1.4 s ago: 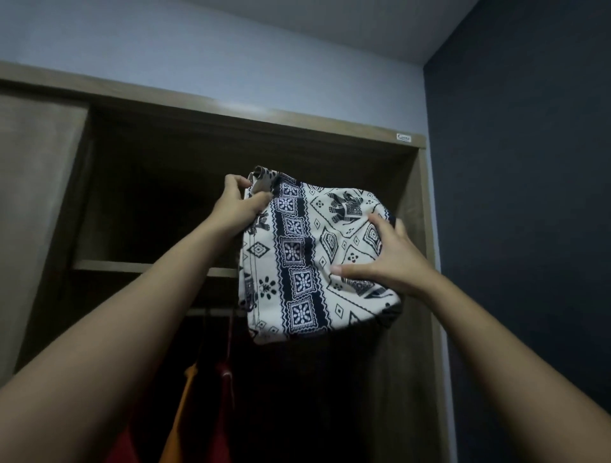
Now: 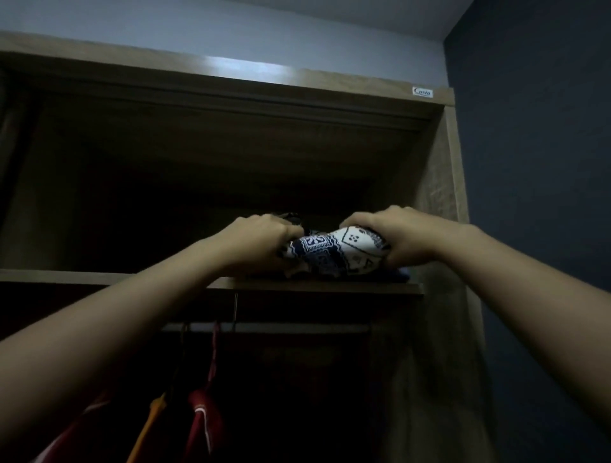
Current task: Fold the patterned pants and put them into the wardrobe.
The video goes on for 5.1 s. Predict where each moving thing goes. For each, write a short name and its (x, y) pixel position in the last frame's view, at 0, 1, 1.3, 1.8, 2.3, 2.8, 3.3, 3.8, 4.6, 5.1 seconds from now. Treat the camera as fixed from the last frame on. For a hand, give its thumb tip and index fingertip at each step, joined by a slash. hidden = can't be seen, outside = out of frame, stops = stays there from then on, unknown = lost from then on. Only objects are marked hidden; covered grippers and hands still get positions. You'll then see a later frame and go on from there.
left hand: (305, 262)/(306, 237) (301, 237)/(299, 236) (298, 242)/(298, 234) (220, 233)/(220, 204) outside outside outside outside outside outside
right hand: (377, 263)/(339, 223) (364, 266)/(356, 247) (361, 267)/(353, 238) (296, 280)/(306, 231) outside unknown

